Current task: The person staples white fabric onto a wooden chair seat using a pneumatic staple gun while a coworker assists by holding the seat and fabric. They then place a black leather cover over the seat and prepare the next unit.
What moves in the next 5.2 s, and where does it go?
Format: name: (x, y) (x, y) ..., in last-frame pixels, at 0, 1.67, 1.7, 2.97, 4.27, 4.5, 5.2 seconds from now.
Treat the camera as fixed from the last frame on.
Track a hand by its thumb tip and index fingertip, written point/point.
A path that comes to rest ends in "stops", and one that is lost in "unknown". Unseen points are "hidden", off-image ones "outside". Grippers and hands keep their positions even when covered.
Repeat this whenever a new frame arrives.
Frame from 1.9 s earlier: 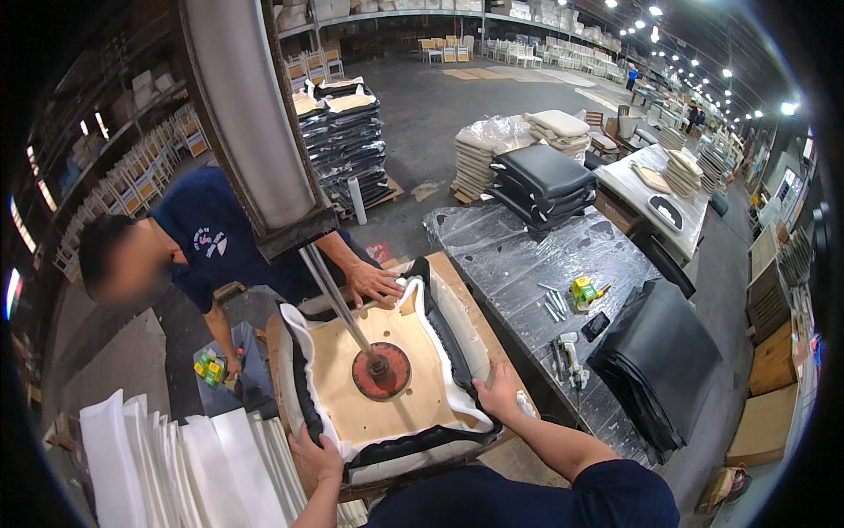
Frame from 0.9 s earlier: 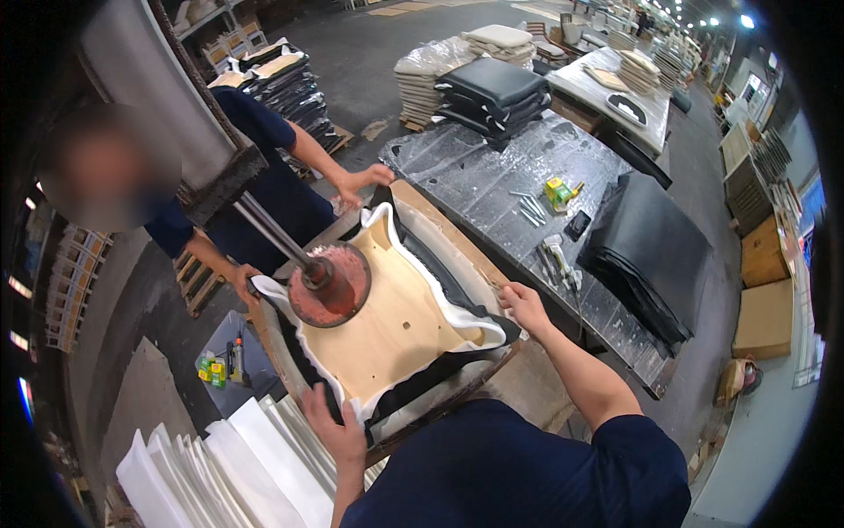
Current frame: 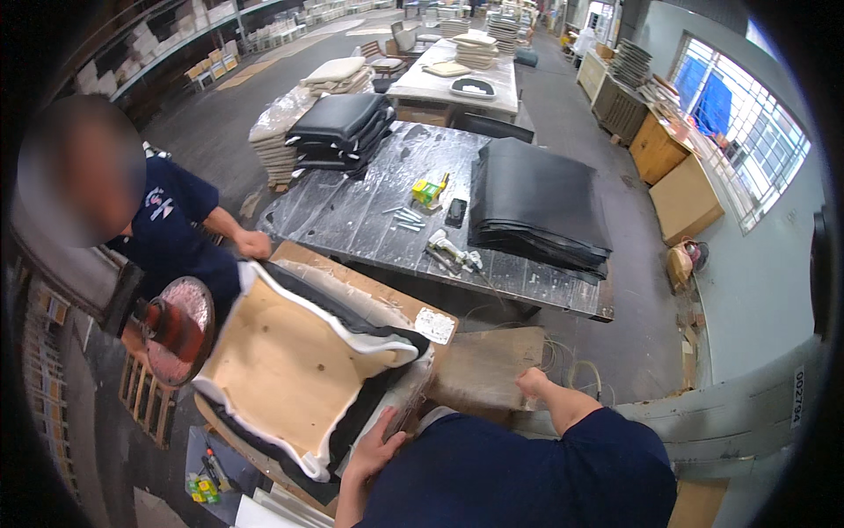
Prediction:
black leather sheet: (541, 198) (544, 176) (544, 175) (526, 176) (490, 174) (497, 174) (518, 176)
left hand: (404, 434)/(394, 408) (403, 369)/(374, 375) (404, 369)/(374, 376) (433, 345)/(396, 338) (437, 335)/(409, 325) (440, 338)/(413, 327) (431, 343)/(398, 334)
right hand: (512, 379)/(515, 384) (532, 245)/(532, 244) (532, 246)/(532, 245) (529, 231)/(530, 232) (504, 237)/(504, 232) (507, 240)/(507, 232) (545, 240)/(543, 231)

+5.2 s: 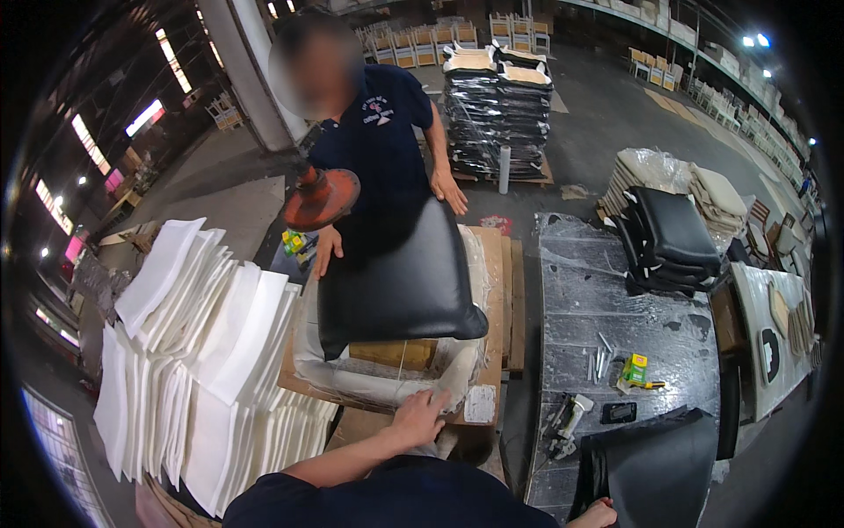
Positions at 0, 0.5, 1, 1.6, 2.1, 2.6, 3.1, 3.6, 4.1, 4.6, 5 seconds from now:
black leather sheet: (655, 473) (654, 470) (651, 467) (634, 469) (564, 422) (456, 344) (415, 362) (401, 352) (392, 356) (399, 355) (380, 334)
padded seat mold on wooden base: (393, 330) (394, 337) (398, 326) (383, 317) (374, 316) (365, 321) (373, 309) (373, 284) (362, 288) (367, 280) (344, 265)
left hand: (443, 423)/(448, 390) (459, 401)/(444, 367) (442, 412)/(428, 376) (422, 420)/(414, 381) (413, 422)/(410, 388) (399, 416)/(381, 375) (381, 384)/(376, 379) (360, 380)/(366, 378) (350, 380)/(335, 374) (353, 397)/(333, 391) (285, 364)/(294, 362)
right hand: (593, 520)/(604, 515) (611, 509)/(610, 502) (619, 505)/(617, 500) (661, 507)/(651, 510) unknown

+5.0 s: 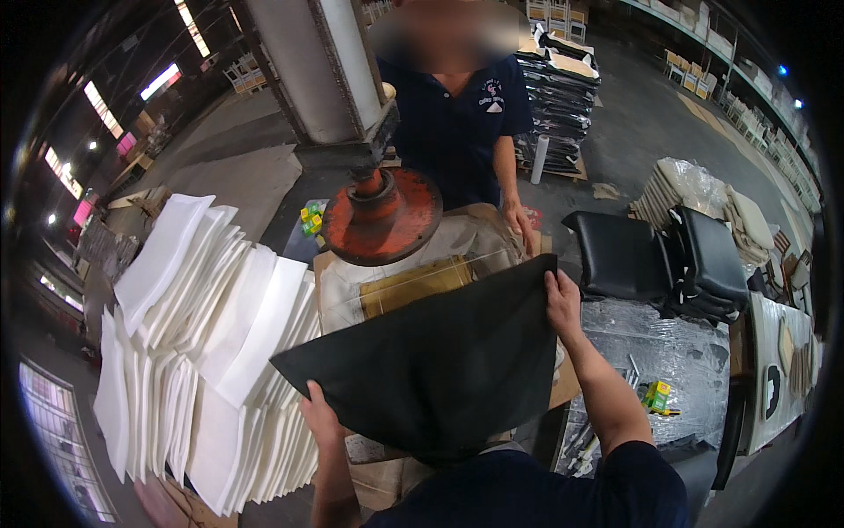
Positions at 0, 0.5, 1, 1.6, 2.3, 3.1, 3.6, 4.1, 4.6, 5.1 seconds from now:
black leather sheet: (433, 363) (419, 324) (430, 322) (417, 333) (392, 352) (350, 318) stops
wooden seat board with white foam: (109, 389) (109, 389) (109, 389) (109, 389) (109, 389) (103, 384) (101, 382) (109, 389) (76, 364) (109, 347)
left hand: (312, 378)/(321, 372) (301, 268)/(299, 281) (326, 344)/(320, 354) (327, 389)/(330, 388) (335, 386)/(331, 382) (135, 369)/(118, 357) (102, 382)/(98, 375) (147, 424)/(130, 403) (53, 359)/(44, 352) (59, 328)/(57, 321)
right hand: (547, 270)/(548, 283) (521, 209)/(526, 214) (543, 306)/(546, 309) (548, 358)/(547, 357) (515, 363)/(515, 350) (366, 414)/(368, 408) (366, 410)/(375, 406) (367, 409)/(377, 405) (373, 410)/(381, 409) (377, 422)/(382, 411)

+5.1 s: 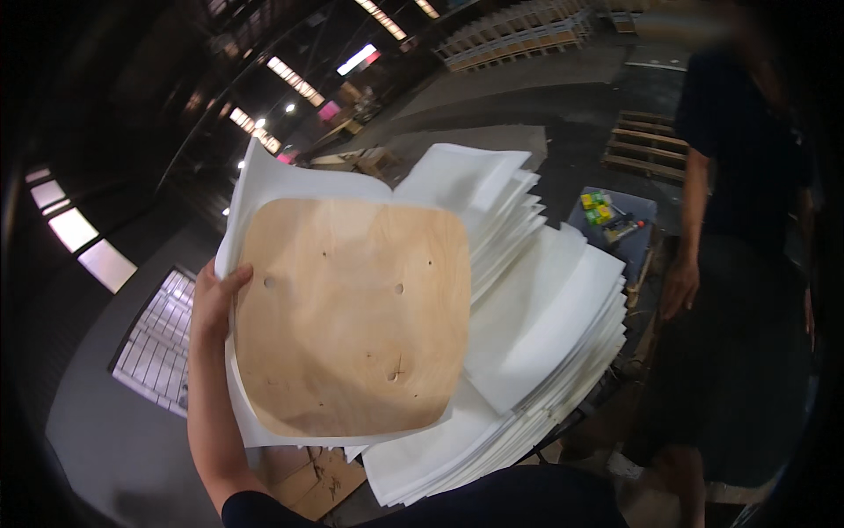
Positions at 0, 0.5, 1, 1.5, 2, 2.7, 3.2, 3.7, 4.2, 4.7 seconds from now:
wooden seat board with white foam: (351, 314) (360, 308) (358, 340) (454, 344) (484, 331) (688, 325) (775, 325) (768, 349) (755, 361) (750, 359)
left hand: (250, 267)/(247, 255) (218, 308)/(209, 264) (263, 280)/(263, 243) (328, 197)/(319, 165) (436, 390)/(452, 385) (495, 340)/(509, 336) (634, 305)/(643, 303) (641, 341)/(652, 343) (643, 374)/(657, 371) (646, 380)/(652, 383)
right hand: (655, 465)/(661, 452) (636, 209)/(621, 195) (568, 350)/(522, 323) (603, 355)/(593, 322) (602, 353)/(595, 334) (791, 391)/(781, 359) unknown

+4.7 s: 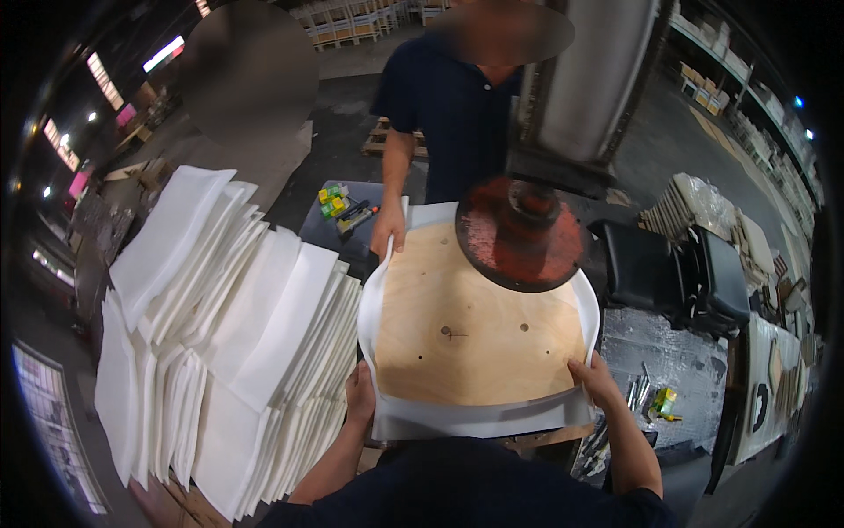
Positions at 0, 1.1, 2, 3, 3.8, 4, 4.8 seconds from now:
left hand: (360, 361)/(375, 360) (379, 368)/(375, 349) (395, 386)/(398, 369) (367, 368)/(363, 369) (361, 377)/(358, 373) (359, 376)/(347, 368) (358, 377)/(358, 372)
right hand: (566, 360)/(568, 351) (555, 361)/(580, 357) (576, 363)/(593, 358) (573, 375)/(578, 376) (585, 380)/(581, 374) (588, 380)/(584, 373) (585, 386)/(583, 382)

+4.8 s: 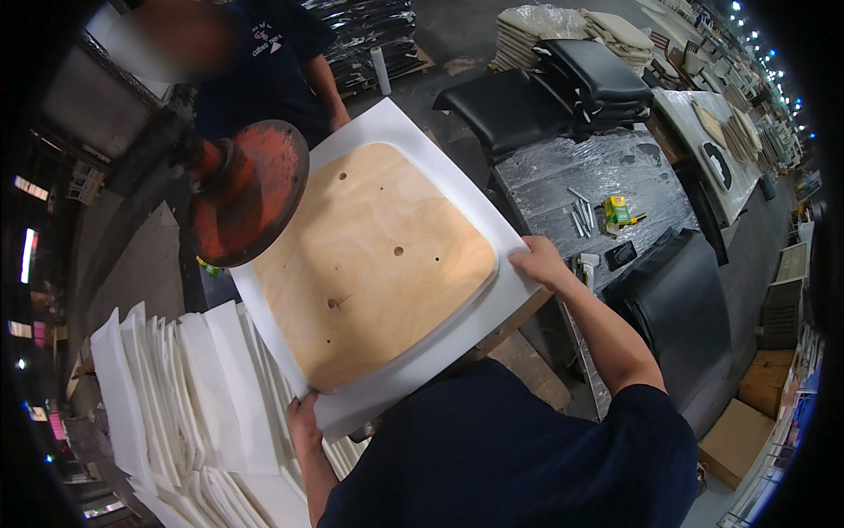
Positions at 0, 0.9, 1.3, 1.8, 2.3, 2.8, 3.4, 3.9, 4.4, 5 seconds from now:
black leather sheet: hidden hidden hidden hidden hidden hidden (287, 334) (286, 334) (464, 201) (464, 201)
left hand: (312, 389)/(311, 384) (308, 387)/(305, 379) (302, 367)/(309, 369) (310, 365)/(314, 374) (307, 363)/(318, 371) (302, 376)/(312, 381) (313, 368)/(323, 379) (313, 373)/(322, 385) (338, 282)/(327, 266) (368, 324)/(351, 302)
right hand: (511, 256)/(509, 252) (487, 235)/(490, 231) (480, 210)/(483, 213) (483, 206)/(491, 205) (496, 215)/(511, 217) (486, 224)/(496, 229) (482, 227)/(498, 233) (475, 230)/(497, 237) (404, 231)/(408, 206) (421, 269)/(416, 239)

